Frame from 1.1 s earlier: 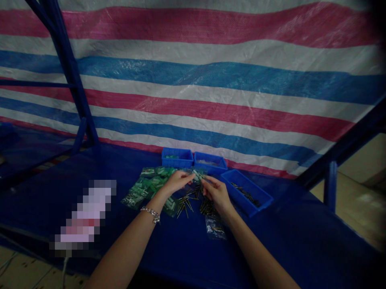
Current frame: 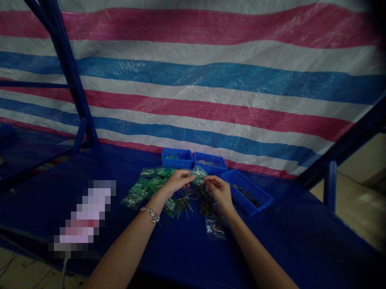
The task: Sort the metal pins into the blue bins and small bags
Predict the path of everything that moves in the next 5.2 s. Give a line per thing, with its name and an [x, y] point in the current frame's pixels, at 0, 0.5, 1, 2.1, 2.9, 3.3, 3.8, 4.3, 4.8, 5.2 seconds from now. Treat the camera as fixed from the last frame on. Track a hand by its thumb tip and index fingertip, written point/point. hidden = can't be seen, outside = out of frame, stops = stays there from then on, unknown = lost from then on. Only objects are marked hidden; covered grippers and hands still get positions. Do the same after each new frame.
small bag with green contents: [198, 176] [195, 171] [179, 165] [185, 173] [185, 173] [185, 173] hidden hidden hidden hidden
left hand: [197, 177]/[194, 181] [193, 174]/[191, 178] [179, 165]/[178, 169] [174, 163]/[175, 161] [180, 164]/[182, 166] [182, 166]/[184, 169] [191, 176]/[191, 171] [196, 183]/[196, 174] [196, 183]/[196, 175] [198, 185]/[198, 181]
right hand: [206, 181]/[203, 179] [206, 181]/[203, 179] [206, 183]/[203, 181] [206, 182]/[202, 181] [204, 186]/[200, 183] [200, 190]/[196, 182] [206, 178]/[201, 174] [208, 178]/[203, 173] [205, 180]/[205, 173] [203, 180]/[202, 177]

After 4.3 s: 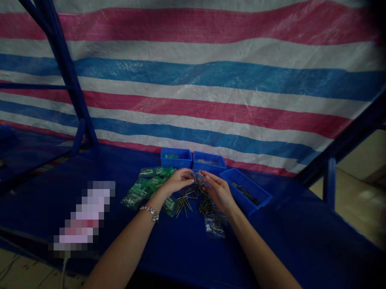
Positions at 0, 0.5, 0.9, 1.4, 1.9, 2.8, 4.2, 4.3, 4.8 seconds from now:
left hand: [195, 182]/[195, 173] [195, 182]/[195, 174] [197, 184]/[197, 180] [194, 175]/[192, 174] [194, 173]/[191, 174] [195, 178]/[191, 171] unknown
right hand: [206, 177]/[202, 172] [204, 179]/[204, 172] [202, 179]/[201, 176] [201, 180]/[200, 181] [200, 180]/[198, 180] [202, 179]/[204, 178] [143, 179]/[136, 174] [119, 192]/[108, 186] [118, 201]/[105, 191]

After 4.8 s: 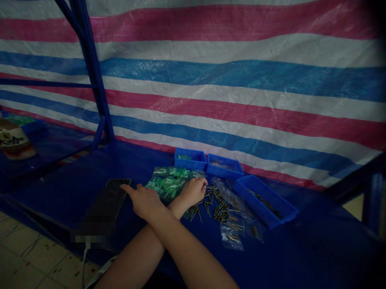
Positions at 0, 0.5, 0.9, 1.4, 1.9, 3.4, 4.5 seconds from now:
thin metal pin: hidden hidden hidden [209, 196] [213, 183] [216, 179] [216, 180]
left hand: [205, 187]/[208, 187] [206, 188]/[209, 188] [204, 188]/[209, 188] [204, 188]/[209, 189] [208, 181]/[210, 185] [212, 180]/[212, 180] [215, 183]/[215, 185]
right hand: [134, 197]/[122, 185] [200, 179]/[193, 171] [210, 200]/[211, 202] [212, 205]/[210, 204] [221, 182]/[218, 183] [222, 180]/[219, 183] [220, 180]/[218, 179]

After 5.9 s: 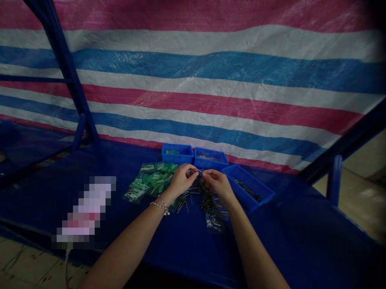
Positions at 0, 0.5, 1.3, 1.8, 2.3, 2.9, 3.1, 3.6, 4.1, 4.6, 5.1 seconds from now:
thin metal pin: [200, 171] [248, 165] [260, 168] hidden hidden hidden hidden hidden hidden hidden hidden
thin metal pin: hidden hidden hidden [198, 180] [201, 174] stops
left hand: [198, 173]/[198, 173] [195, 181]/[197, 179] [194, 191]/[195, 188] [199, 183]/[199, 182] [199, 177]/[201, 176] [200, 176]/[201, 172] [200, 174]/[200, 174] stops
right hand: [203, 173]/[203, 175] [244, 164]/[243, 164] [255, 165]/[256, 166] [245, 168]/[248, 166] [206, 171]/[204, 172] [204, 172]/[203, 177] [206, 171]/[204, 176] [205, 172]/[203, 176] [205, 173]/[203, 176] stops

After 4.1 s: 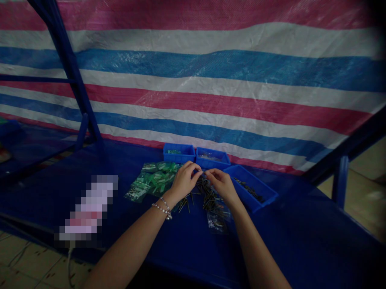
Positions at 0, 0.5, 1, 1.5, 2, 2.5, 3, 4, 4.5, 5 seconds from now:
thin metal pin: [203, 172] [204, 171] [203, 171] [204, 171] [204, 171] [243, 164] [261, 169] hidden hidden hidden
left hand: [201, 172]/[202, 173] [201, 172]/[202, 173] [201, 172]/[202, 172] [201, 171]/[201, 173] [201, 171]/[201, 172] [201, 181]/[203, 177] [196, 196]/[203, 189] [202, 181]/[207, 171] [202, 177]/[202, 174] [203, 175]/[203, 175]
right hand: [206, 173]/[205, 176] [206, 173]/[207, 174] [206, 173]/[206, 173] [206, 173]/[207, 172] [207, 172]/[207, 172] [239, 164]/[239, 163] [255, 166]/[258, 164] [206, 179]/[204, 181] [209, 174]/[210, 177] [211, 173]/[211, 176]

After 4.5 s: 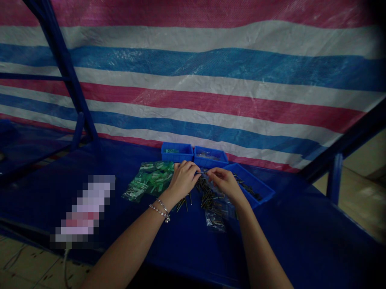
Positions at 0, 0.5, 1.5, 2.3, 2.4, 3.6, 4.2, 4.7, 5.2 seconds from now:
thin metal pin: [204, 173] [205, 172] [203, 171] [203, 172] [203, 172] [204, 170] [243, 165] [248, 166] [243, 164]
left hand: [200, 176]/[200, 173] [201, 174]/[201, 174] [200, 172]/[201, 171] [201, 173]/[201, 172] [201, 173]/[201, 172] [200, 174]/[201, 170] [189, 171]/[190, 169] [187, 175]/[188, 172] [189, 184]/[186, 176]
right hand: [207, 173]/[208, 176] [209, 172]/[209, 175] [206, 174]/[206, 174] [206, 175]/[208, 174] [206, 175]/[208, 174] [209, 171]/[210, 173] [238, 163]/[238, 165] [242, 164]/[245, 162] [238, 164]/[238, 162]

